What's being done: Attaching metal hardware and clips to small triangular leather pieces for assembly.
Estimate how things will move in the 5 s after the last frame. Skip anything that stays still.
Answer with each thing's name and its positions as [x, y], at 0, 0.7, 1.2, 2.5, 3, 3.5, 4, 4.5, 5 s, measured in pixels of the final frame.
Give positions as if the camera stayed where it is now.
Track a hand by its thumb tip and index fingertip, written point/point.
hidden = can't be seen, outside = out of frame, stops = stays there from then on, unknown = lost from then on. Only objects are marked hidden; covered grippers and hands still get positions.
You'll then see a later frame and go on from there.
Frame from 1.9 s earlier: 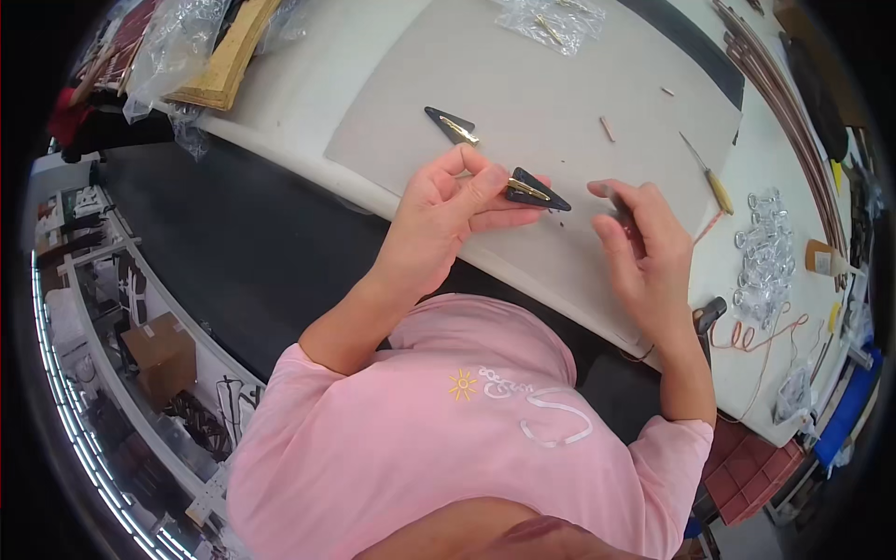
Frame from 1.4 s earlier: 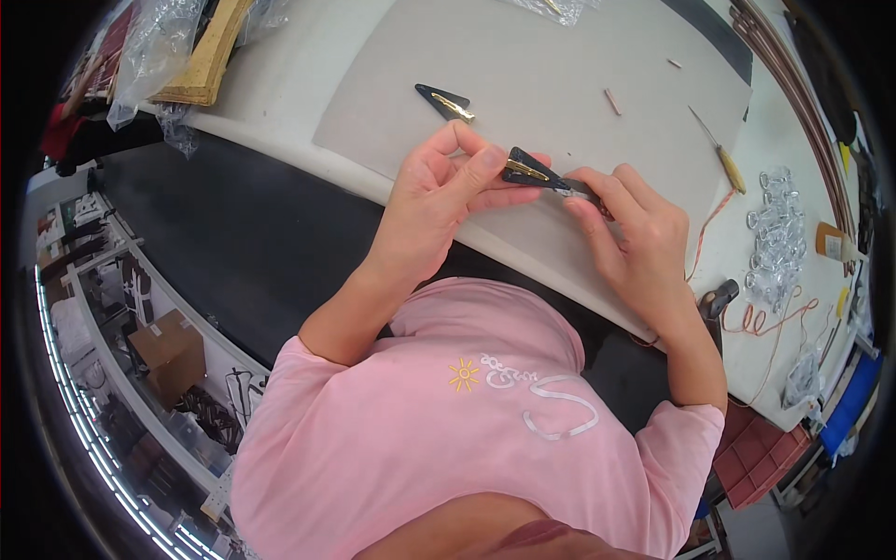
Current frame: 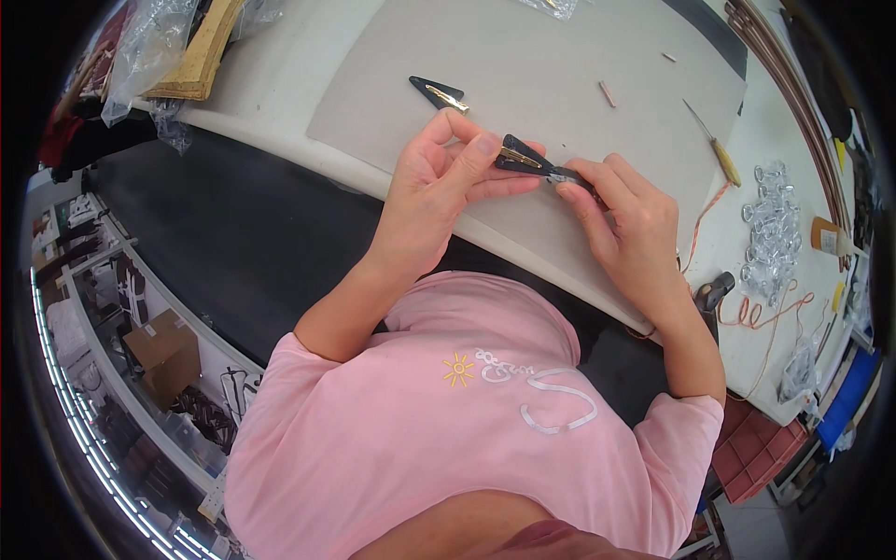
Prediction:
black leather triangle with gold clip: [521, 158] [533, 169] [546, 152] [496, 204] stops
red and black thread snips: [577, 181] [610, 185] [646, 189] [527, 208] [532, 213] [555, 216] [534, 212] [527, 211] [529, 208]
left hand: [489, 131]/[492, 147] [498, 135]/[502, 154] [548, 178]/[565, 158] [490, 219]/[508, 202] [498, 222]/[514, 210] stops
right hand: [564, 190]/[575, 175] [579, 182]/[581, 178] [608, 190]/[613, 166] [526, 221]/[553, 220] [528, 224]/[559, 226] [540, 228]/[554, 212] [525, 225]/[545, 213] [525, 223]/[551, 221] [530, 224]/[558, 222]

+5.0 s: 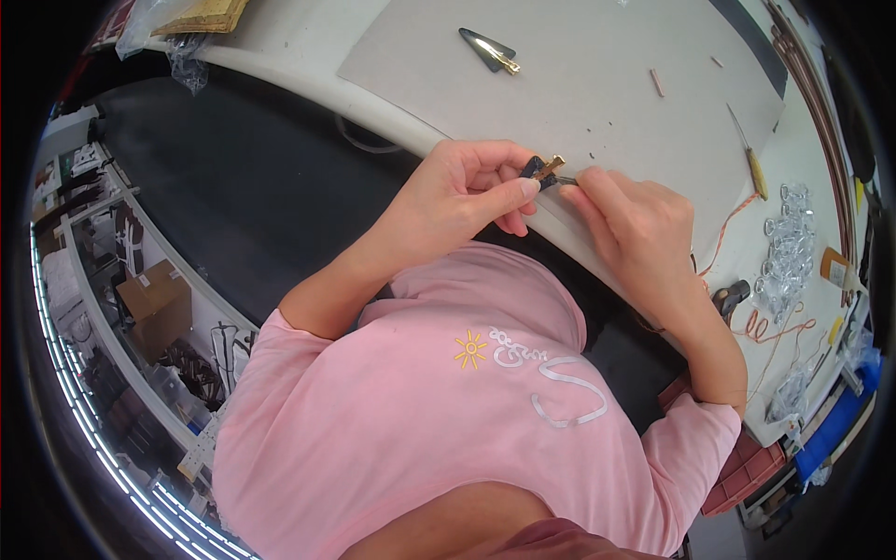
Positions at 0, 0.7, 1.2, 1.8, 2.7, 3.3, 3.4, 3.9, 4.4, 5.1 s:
right hand: [567, 199]/[597, 202] [564, 198]/[583, 190] [561, 198]/[587, 198] [568, 201]/[595, 198] [561, 196]/[585, 198] [561, 198]/[587, 194] [561, 197]/[587, 194] [562, 194]/[585, 198] [558, 197]/[586, 195] [553, 202]/[584, 207]

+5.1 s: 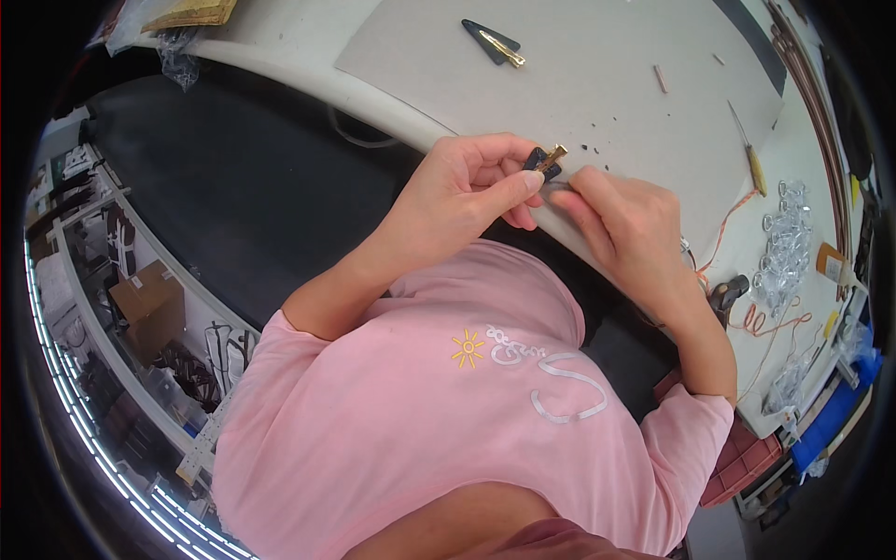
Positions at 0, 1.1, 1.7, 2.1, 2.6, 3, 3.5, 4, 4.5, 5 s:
black leather triangle with gold clip: [543, 164] [545, 168] [554, 147] [504, 100] [450, 91] [530, 142] [551, 154] [551, 127] [529, 139] [528, 138]
red and black thread snips: [564, 186] [568, 173] [644, 170] [688, 155] [675, 199] [660, 238] [633, 166] [643, 168] [569, 176] [560, 167]
left hand: [540, 179]/[553, 167] [540, 184]/[554, 169] [548, 164]/[564, 140] [512, 130]/[523, 104] [451, 108]/[463, 86] [522, 157]/[540, 141] [566, 171]/[579, 142] [547, 130]/[566, 133] [531, 141]/[540, 142] [530, 142]/[538, 140]
right hand: [557, 196]/[588, 202] [563, 188]/[587, 190] [597, 171]/[606, 169] [659, 161]/[642, 127] [518, 313]/[448, 292] [624, 244]/[585, 227] [593, 168]/[595, 178] [617, 172]/[626, 149] [556, 190]/[574, 170] [554, 184]/[571, 172]

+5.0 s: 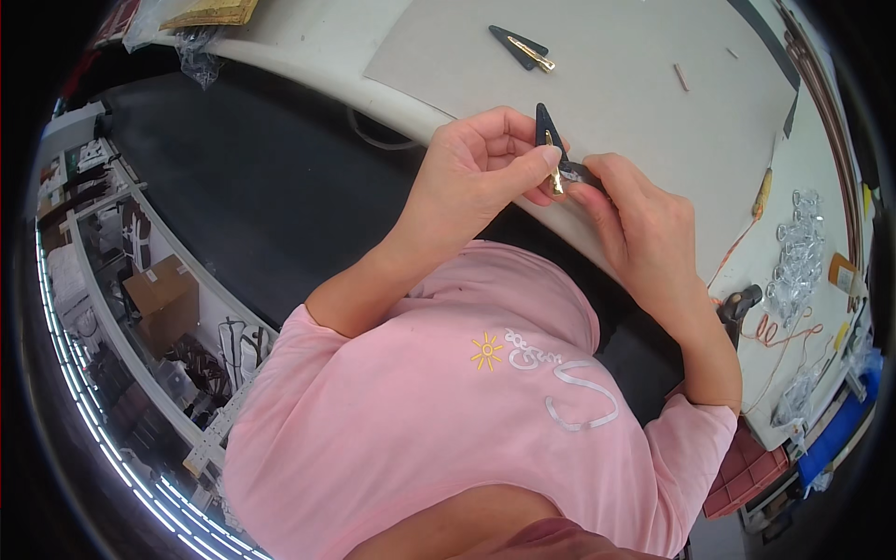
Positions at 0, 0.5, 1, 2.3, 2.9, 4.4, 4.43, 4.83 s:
right hand: [575, 190]/[591, 179] [571, 188]/[594, 192] [581, 180]/[602, 187] [572, 192]/[599, 185] [568, 184]/[600, 184] [572, 188]/[601, 191] stops

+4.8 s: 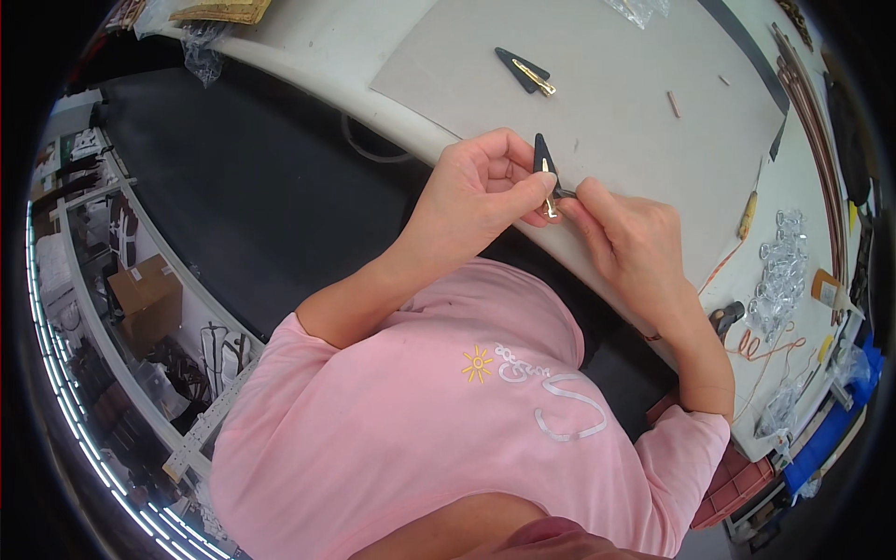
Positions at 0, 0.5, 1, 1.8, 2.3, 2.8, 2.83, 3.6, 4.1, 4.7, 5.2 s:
black leather triangle with gold clip: [545, 171] [544, 168] [543, 168] [537, 163] [543, 225] [489, 118] [492, 119] [472, 88] [468, 77] [453, 63] [548, 152]
red and black thread snips: [568, 195] [606, 209] [576, 196] [622, 224] [648, 93] [628, 68] [647, 79] hidden hidden hidden [633, 203]
left hand: [553, 176]/[546, 176] [547, 172]/[548, 175] [550, 174]/[544, 174] [539, 167]/[539, 170] [523, 221]/[529, 210] [490, 132]/[492, 120] [491, 132]/[493, 120] [475, 94]/[477, 80] [471, 80]/[477, 72] [449, 64]/[460, 54] [546, 150]/[550, 149]
right hand: [567, 209]/[591, 216] [589, 209]/[609, 215] [565, 208]/[593, 212] [593, 204]/[614, 220] [637, 88]/[629, 56] [624, 63]/[613, 31] [630, 71]/[616, 39] [607, 206]/[578, 148] [515, 297]/[462, 261] [478, 265]/[455, 228] [606, 194]/[594, 187]

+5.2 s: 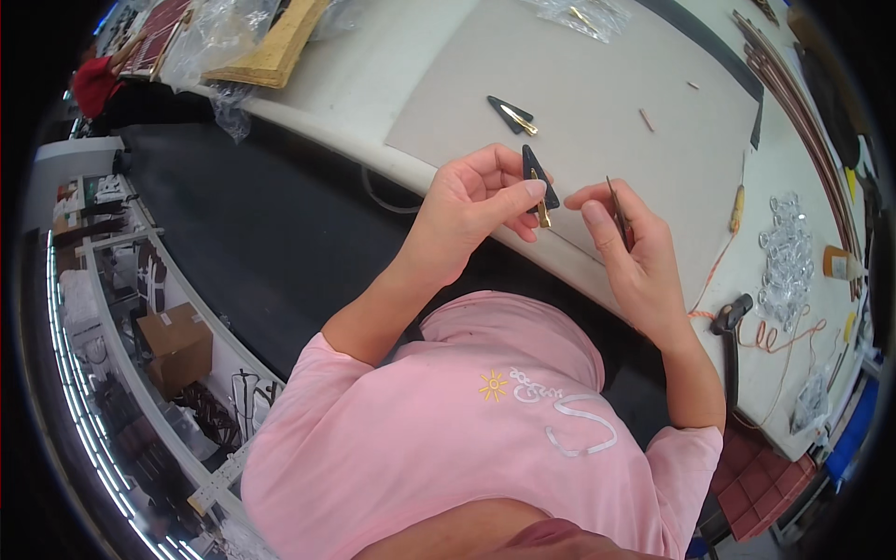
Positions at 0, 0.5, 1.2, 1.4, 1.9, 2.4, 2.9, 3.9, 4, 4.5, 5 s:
black leather triangle with gold clip: [538, 182] [562, 212] [526, 251] [527, 251] [529, 253] [528, 253] [527, 254] [524, 272] [532, 276] [525, 248] [522, 247]
red and black thread snips: [619, 214] [656, 211] stops
black ball-peen hammer: [731, 319] [731, 319] [784, 331] [793, 333] [581, 255] [569, 248] [581, 247] [615, 249] [602, 253] [577, 235] [548, 228]
left hand: [535, 180]/[540, 179] [568, 217]/[563, 206] [526, 253]/[524, 236] [528, 253]/[526, 236] [530, 254]/[527, 239] [530, 253]/[526, 241] [530, 252]/[525, 242] [526, 275]/[533, 264] [532, 280]/[542, 272] [526, 258]/[539, 273] [526, 255]/[534, 278]
right hand: [593, 210]/[583, 207] [691, 228]/[697, 204] [769, 360]/[774, 343] [780, 355]/[772, 327] [590, 281]/[590, 243] [584, 274]/[579, 233] [589, 272]/[583, 234] [620, 274]/[612, 255] [607, 279]/[602, 262] [595, 263]/[586, 232] [578, 248]/[563, 212]

